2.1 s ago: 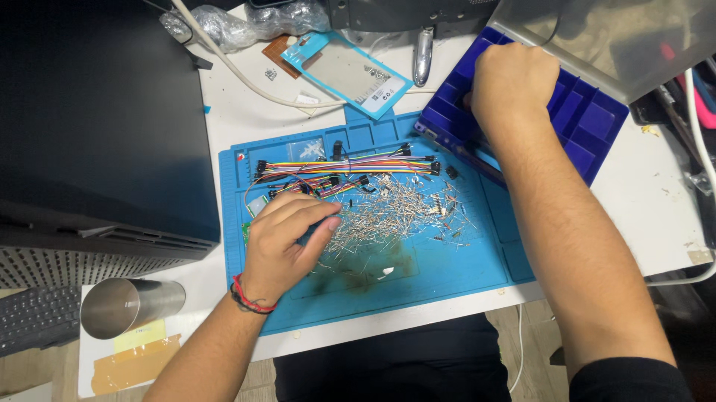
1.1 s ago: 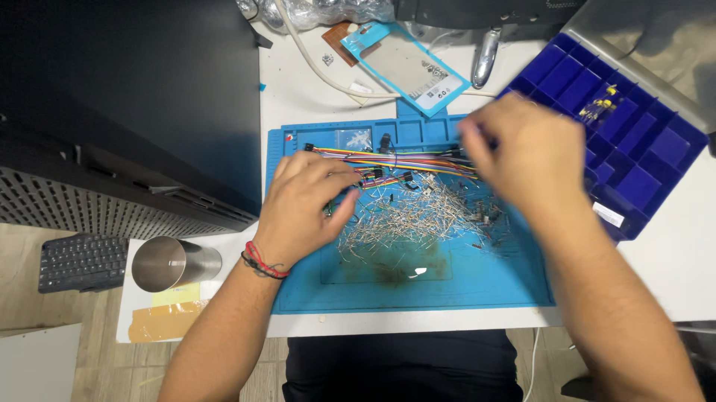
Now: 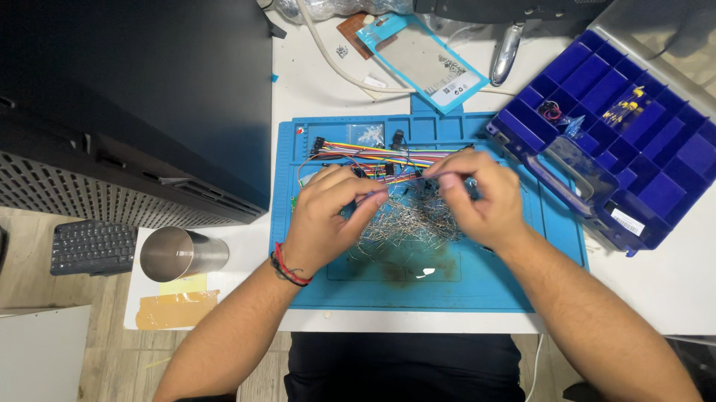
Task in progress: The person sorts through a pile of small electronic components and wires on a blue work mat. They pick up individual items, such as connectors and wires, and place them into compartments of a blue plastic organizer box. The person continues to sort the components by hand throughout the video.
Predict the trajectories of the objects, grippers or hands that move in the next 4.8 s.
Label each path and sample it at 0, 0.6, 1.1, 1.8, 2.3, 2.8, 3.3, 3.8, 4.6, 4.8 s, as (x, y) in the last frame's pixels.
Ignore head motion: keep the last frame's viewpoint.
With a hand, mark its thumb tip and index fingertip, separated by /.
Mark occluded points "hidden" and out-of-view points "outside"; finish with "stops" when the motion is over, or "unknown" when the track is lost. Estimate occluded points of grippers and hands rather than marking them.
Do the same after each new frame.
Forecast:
purple jumper wire: (403, 183) (425, 199) (366, 185) (427, 206) (370, 183) (405, 208) (402, 209) (403, 204) (397, 194) (398, 196)
left hand: (384, 194)/(385, 188) (400, 239)/(413, 240) (320, 176)/(331, 154) (400, 222)/(416, 221) (374, 190)/(380, 177) (395, 216)/(410, 212) (393, 215)/(402, 209) (397, 209)/(399, 198) (389, 197)/(396, 189) (390, 193)/(395, 189)
right hand: (444, 173)/(438, 175) (494, 124)/(493, 117) (415, 193)/(416, 196) (472, 168)/(468, 173) (399, 211)/(407, 214) (416, 199)/(410, 196) (406, 202)/(398, 200) (407, 197)/(403, 196) (407, 191)/(406, 184) (406, 200)/(408, 189)

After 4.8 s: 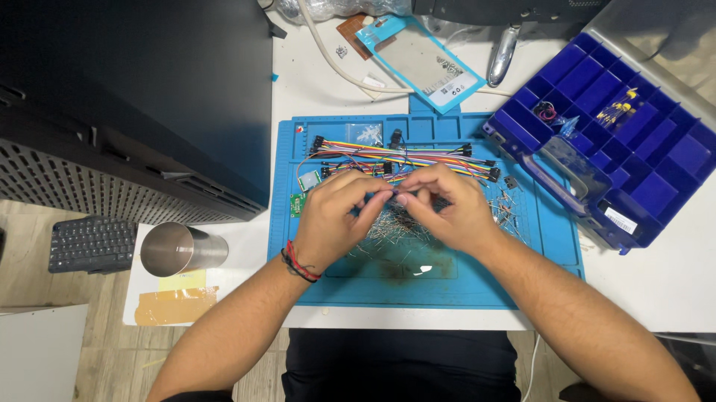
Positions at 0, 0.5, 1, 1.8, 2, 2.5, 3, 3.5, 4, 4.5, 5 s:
purple jumper wire: (395, 194) (400, 203) (395, 200) (391, 196) (391, 197) (394, 191) (395, 200) (427, 161) (545, 104) (546, 106) (544, 111)
left hand: (386, 191)/(391, 186) (390, 195)/(401, 187) (385, 197)/(397, 190) (384, 194)/(387, 196) (382, 194)/(387, 193) (387, 191)/(392, 182) (388, 195)/(393, 193) (389, 198)/(389, 179) (391, 204)/(393, 194) (390, 205)/(392, 196) (372, 187)/(374, 181)
right hand: (403, 198)/(405, 187) (394, 216)/(404, 197) (396, 198)/(399, 199) (393, 197)/(398, 200) (398, 195)/(397, 199) (402, 190)/(398, 189) (400, 198)/(396, 197) (439, 161)/(437, 156) (561, 102)/(564, 102) (562, 105)/(564, 98) (576, 117)/(569, 93)

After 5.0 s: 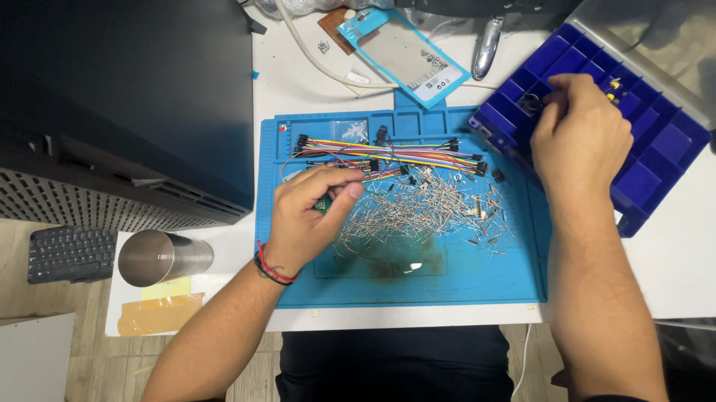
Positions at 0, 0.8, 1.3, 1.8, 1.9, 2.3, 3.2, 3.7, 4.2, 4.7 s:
brown jumper wire: hidden hidden hidden hidden hidden (286, 142) (295, 137) (397, 198) (409, 177) (424, 158)
left hand: (359, 186)/(360, 180) (358, 186)/(359, 179) (326, 162)/(327, 156) (309, 216)/(322, 198) (319, 207)/(305, 212) (303, 176)/(298, 181) (310, 161)/(308, 159) (383, 215)/(398, 211) (357, 201)/(371, 201) (377, 211)/(374, 175)
right hand: (562, 107)/(555, 83) (560, 103)/(546, 75) (533, 106)/(531, 114) (521, 107)/(505, 109) (508, 112)/(495, 119) (469, 132)/(461, 140) (443, 147)/(438, 147) (411, 186)/(397, 180) (450, 151)/(444, 154) (468, 129)/(467, 126)

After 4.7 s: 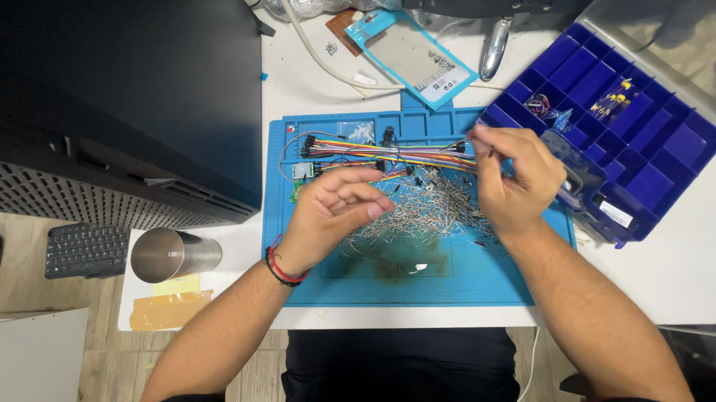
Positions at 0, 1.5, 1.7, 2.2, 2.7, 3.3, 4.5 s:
brown jumper wire: (431, 160) (378, 196) (389, 198) (405, 197) (372, 189) (393, 199) (394, 209)
left hand: (383, 212)/(381, 177) (366, 184)/(373, 172) (379, 197)/(390, 192) (391, 228)/(393, 232) (369, 188)/(374, 176) (387, 201)/(399, 194) (392, 219)/(398, 208)
right hand: (475, 131)/(474, 128) (424, 235)/(406, 235) (438, 227)/(423, 226) (422, 166)/(423, 166) (388, 213)/(388, 213) (405, 188)/(403, 187) (395, 203)/(390, 204)

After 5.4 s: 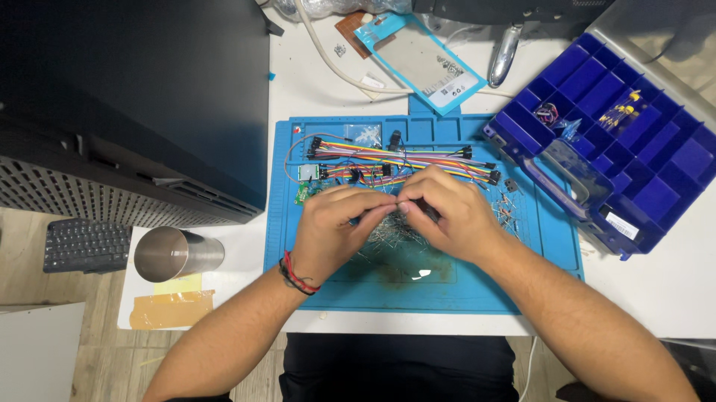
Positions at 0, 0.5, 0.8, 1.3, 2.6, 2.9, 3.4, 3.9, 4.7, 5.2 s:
brown jumper wire: (397, 203) (397, 202) (399, 204) (396, 204) (399, 202) (398, 203) (533, 110) (546, 109) stops
left hand: (390, 204)/(398, 199) (392, 203)/(393, 199) (394, 205)/(394, 199) (389, 199)/(391, 188) (385, 201)/(397, 195) (389, 202)/(401, 194) (387, 204)/(379, 175) (385, 204)/(387, 185) (368, 189)/(370, 175) (339, 171)/(345, 158)
right hand: (400, 202)/(401, 202) (403, 194)/(399, 195) (405, 202)/(402, 186) (392, 230)/(393, 182) (403, 199)/(403, 201) (397, 203)/(403, 203) (545, 116)/(541, 105) (563, 99)/(562, 106) (575, 134)/(569, 103) (567, 122)/(560, 113)

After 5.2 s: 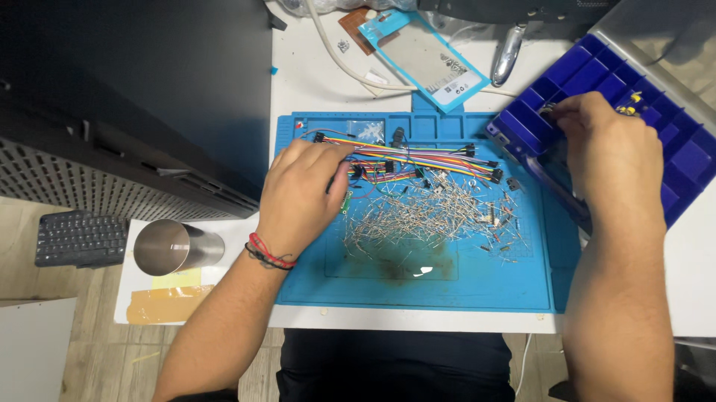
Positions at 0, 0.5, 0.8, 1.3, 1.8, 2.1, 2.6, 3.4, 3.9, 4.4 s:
blue-violet jumper wire: hidden hidden hidden (361, 179) (387, 193) (392, 182) (387, 186) (408, 199) (406, 201) (402, 195)
left hand: (344, 165)/(350, 152) (356, 188)/(346, 174) (351, 177)/(343, 180) (359, 170)/(360, 172) (375, 180)/(382, 179) (394, 206)/(395, 179) (390, 202)/(391, 187) (404, 206)/(414, 202) (403, 207)/(413, 199) (394, 201)/(405, 193)
right hand: (570, 121)/(564, 112) (547, 114)/(555, 125) (548, 117)/(563, 96) (447, 167)/(444, 147) (410, 189)/(401, 187) (412, 186)/(407, 182) (398, 203)/(396, 203) (427, 184)/(426, 177) (408, 195)/(405, 193) (407, 199)/(406, 175)

